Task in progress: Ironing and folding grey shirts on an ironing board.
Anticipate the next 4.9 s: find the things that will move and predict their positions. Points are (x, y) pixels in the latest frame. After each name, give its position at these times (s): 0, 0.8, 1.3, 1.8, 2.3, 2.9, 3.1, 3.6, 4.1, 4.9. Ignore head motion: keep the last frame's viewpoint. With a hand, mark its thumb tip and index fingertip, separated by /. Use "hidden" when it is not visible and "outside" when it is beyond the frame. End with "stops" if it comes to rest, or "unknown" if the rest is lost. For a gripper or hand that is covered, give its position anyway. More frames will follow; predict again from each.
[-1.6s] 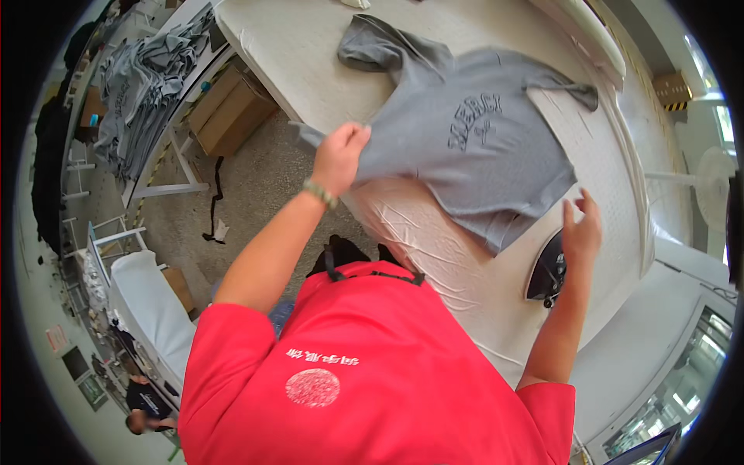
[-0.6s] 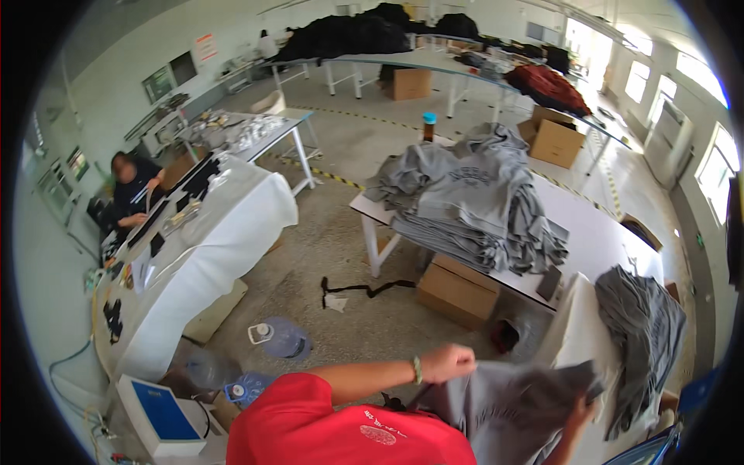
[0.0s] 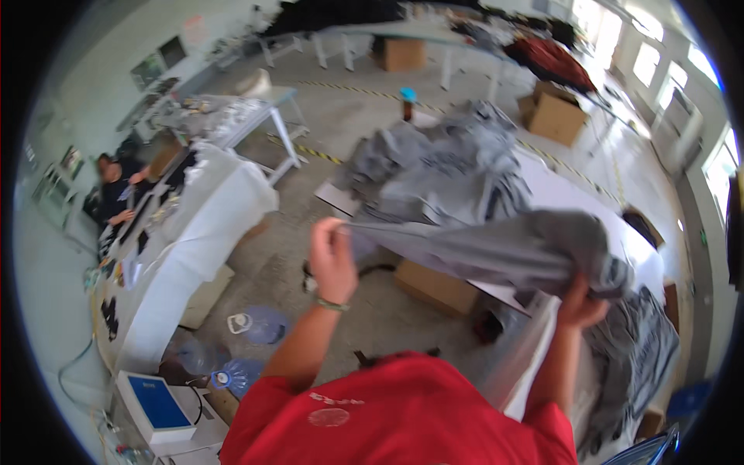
grey MERCI hoodie: (494, 250) (461, 158) (449, 153) (453, 161) (453, 161) (451, 158) (471, 169) stops
grey MERCI hoodie: (637, 355) (637, 355) (637, 355) (637, 355) (637, 355) (637, 355) (637, 355) (637, 355) (637, 355) (599, 419)
left hand: (342, 231)/(341, 227) (405, 75)/(401, 66) (402, 203)/(392, 201) (412, 203)/(405, 195) (417, 212)/(411, 207) (398, 195)/(387, 192) (424, 177)/(419, 173) (640, 422)/(652, 427) (608, 356)/(616, 347) outside
right hand: (576, 272)/(594, 265) (555, 109)/(568, 106) (470, 234)/(485, 226) (483, 238)/(494, 235) (481, 236)/(489, 228) (477, 259)/(481, 254) (465, 315)/(470, 312) (433, 430)/(435, 429) (446, 456)/(447, 458) outside

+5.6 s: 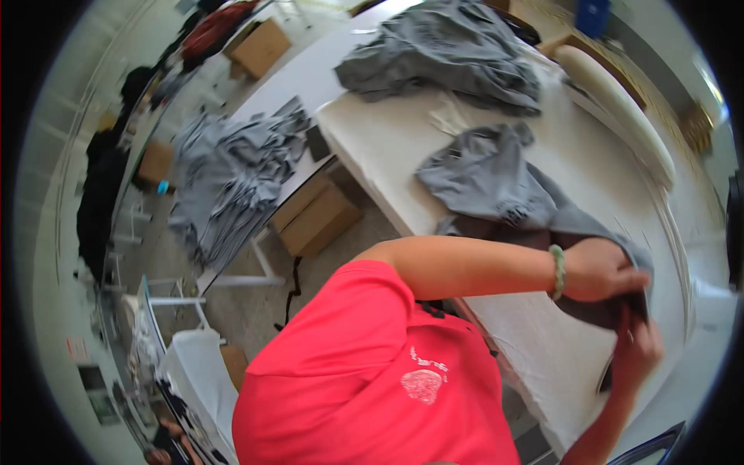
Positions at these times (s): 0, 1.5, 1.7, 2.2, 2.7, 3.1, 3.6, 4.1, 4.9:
grey MERCI hoodie: (517, 207) (533, 176) (538, 293) (539, 162) (531, 216) (534, 254) (524, 259) stops
left hand: (639, 269)/(620, 277) (565, 232)/(573, 225) (544, 250)/(556, 247) (538, 151)/(547, 140) (545, 217)/(552, 214) (511, 293)/(518, 294) (561, 316)/(571, 316) (556, 331)/(575, 322) (506, 307)/(522, 305)

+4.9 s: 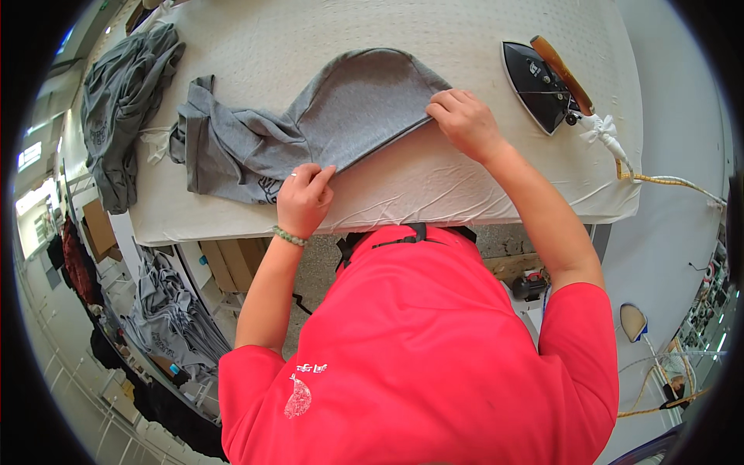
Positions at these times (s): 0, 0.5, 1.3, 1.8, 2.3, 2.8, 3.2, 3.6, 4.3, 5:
grey MERCI hoodie: (291, 139) (285, 141) (307, 136) (312, 146) (312, 146) (311, 144) (308, 145) (295, 112) (292, 142) (292, 142)
black steam iron with wooden handle: (542, 85) (542, 85) (542, 85) (542, 85) (542, 85) (542, 85) (542, 85) (542, 85) (530, 88) (425, 138)
left hand: (324, 186)/(332, 168) (371, 182)/(354, 145) (403, 165)/(406, 125) (433, 119)/(451, 90) (434, 113)/(451, 86) (433, 113)/(447, 91) (432, 115)/(447, 95) (429, 121)/(446, 98) (431, 160)/(418, 120) (374, 207)/(361, 177)
right hand: (441, 126)/(435, 115) (406, 157)/(404, 122) (450, 144)/(468, 113) (418, 184)/(459, 168) (418, 181)/(460, 167) (417, 182)/(461, 168) (416, 186)/(462, 173) (474, 160)/(492, 140) (537, 83)/(549, 78) (433, 134)/(444, 120)

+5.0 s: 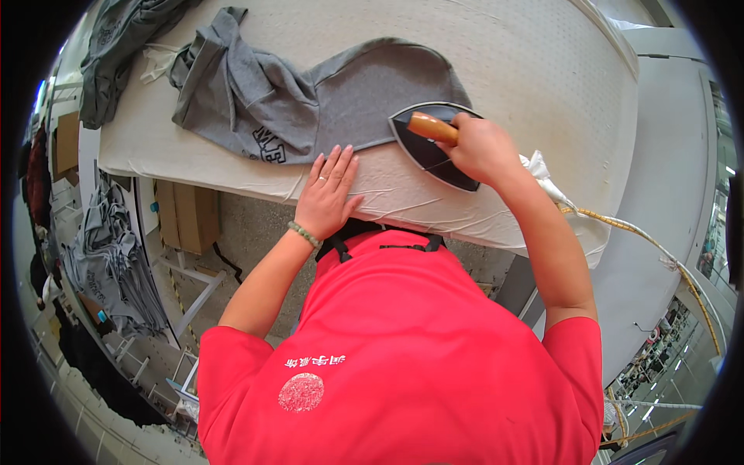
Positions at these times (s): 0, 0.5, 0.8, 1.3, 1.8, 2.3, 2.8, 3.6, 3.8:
grey MERCI hoodie: (296, 107) (299, 115) (300, 118) (247, 94) (289, 92) (263, 91) (238, 98) outside hidden
black steam iron with wooden handle: (436, 142) (401, 151) (453, 134) (358, 108) (494, 190) (514, 179) (301, 102) (546, 154) (562, 161)
left hand: (362, 194)/(360, 159) (323, 62)/(320, 55) (337, 69)/(323, 70) (324, 68)/(319, 68) (397, 119)/(403, 101) (321, 121)/(320, 113) (262, 168)/(265, 165) unknown
right hand: (444, 141)/(457, 132) (403, 156)/(431, 141) (459, 123)/(479, 127) (364, 115)/(373, 101) (504, 180)/(517, 180) (522, 171)/(529, 180) (306, 96)/(314, 81) (561, 132)/(578, 116) (532, 101)/(553, 75)

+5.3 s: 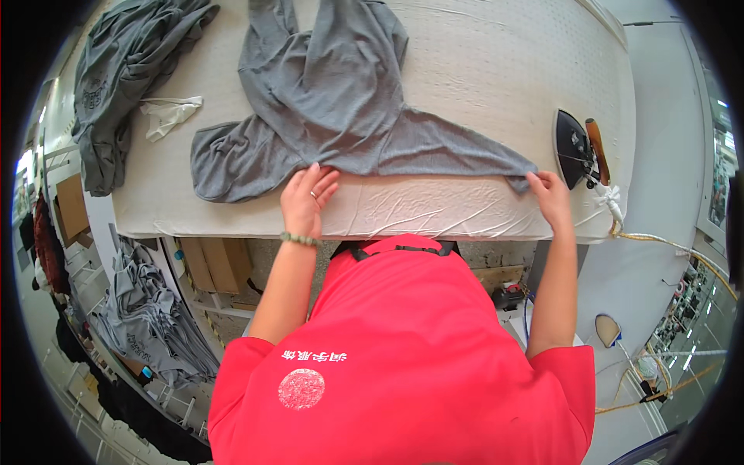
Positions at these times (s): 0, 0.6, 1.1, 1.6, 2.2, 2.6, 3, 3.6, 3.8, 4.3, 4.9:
grey MERCI hoodie: (331, 99) (327, 88) (313, 106) (313, 102) (308, 86) (308, 86) (311, 94) (310, 107) (310, 107) (310, 107) (318, 121)
black steam iron with wooden handle: (578, 149) (578, 149) (578, 149) (578, 149) (578, 149) (578, 149) (578, 149) (568, 146) (556, 155) (522, 184) (463, 154)
left hand: (306, 171)/(314, 170) (266, 130)/(270, 124) (287, 160)/(286, 166) (302, 165)/(301, 164) (394, 133)/(393, 126) (393, 140)/(397, 129) (412, 159)/(421, 135) (508, 198)/(519, 175) (511, 195)/(523, 171) (493, 188)/(500, 163) (390, 195)/(387, 175)
right hand: (528, 177)/(535, 171) (516, 175)/(511, 173) (514, 182)/(513, 170) (526, 184)/(521, 172) (514, 187)/(512, 177) (514, 185)/(518, 172) (465, 183)/(478, 154) (576, 157)/(595, 136) (574, 155)/(587, 133) (538, 195)/(539, 166) (464, 153)/(477, 140)

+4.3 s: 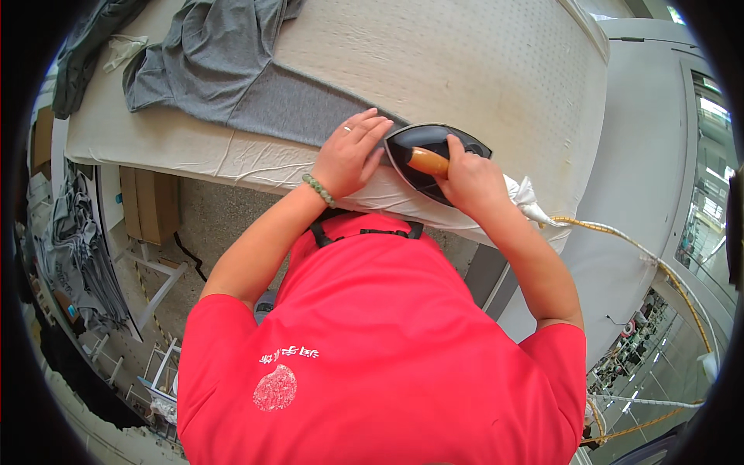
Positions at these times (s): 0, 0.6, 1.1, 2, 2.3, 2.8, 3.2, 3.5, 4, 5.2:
grey MERCI hoodie: (221, 58) (226, 64) (235, 63) (232, 55) (229, 57) (241, 20) (274, 69) (315, 132) (78, 156) (211, 98)
black steam iron with wooden handle: (434, 162) (348, 106) (325, 129) (331, 84) (310, 62) (523, 125) (524, 119) stops
left hand: (384, 151)/(393, 121) (263, 139)/(262, 116) (168, 136)/(171, 130) (183, 110)/(181, 114) (180, 122)/(180, 123) (196, 19)/(200, 25) (142, 161)/(159, 139) (182, 200)/(189, 186) unknown
right hand: (446, 173)/(453, 140) (352, 105)/(373, 94) (338, 147)/(355, 112) (338, 92)/(353, 75) (320, 70)/(337, 51) (530, 115)/(538, 105) (473, 26)/(464, 24) (390, 38)/(398, 40) (437, 64)/(431, 47) (401, 131)/(406, 136)

